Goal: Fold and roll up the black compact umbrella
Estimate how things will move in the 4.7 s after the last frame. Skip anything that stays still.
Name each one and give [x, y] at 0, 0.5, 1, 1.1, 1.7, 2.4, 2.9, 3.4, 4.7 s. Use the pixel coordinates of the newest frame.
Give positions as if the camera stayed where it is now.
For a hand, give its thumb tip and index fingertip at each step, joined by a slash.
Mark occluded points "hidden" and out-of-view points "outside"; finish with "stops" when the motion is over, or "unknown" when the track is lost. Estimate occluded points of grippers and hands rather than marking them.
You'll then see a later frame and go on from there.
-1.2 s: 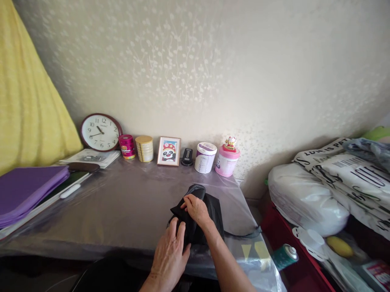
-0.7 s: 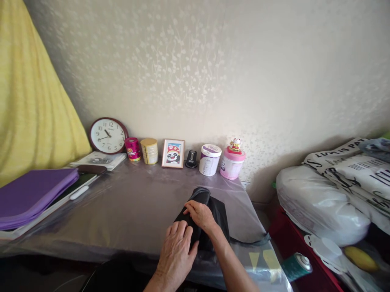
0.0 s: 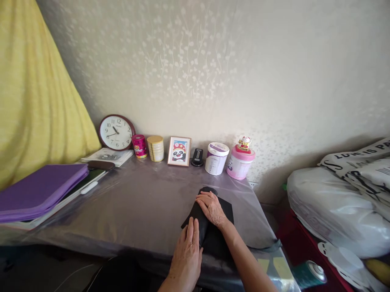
left hand: [194, 247]/[197, 221] [195, 247]/[197, 222] [196, 245]/[196, 221] [197, 245]/[196, 221] [191, 250]/[195, 221] [191, 250]/[194, 223] [190, 250]/[193, 218] [188, 249]/[190, 227] [190, 249]/[192, 227]
right hand: [199, 201]/[195, 202] [220, 189]/[216, 189] [234, 214]/[230, 215] [233, 214]/[229, 214] [215, 203]/[215, 204] [198, 200]/[201, 192] [194, 205]/[191, 202] [199, 212]/[193, 210] [224, 208]/[222, 206]

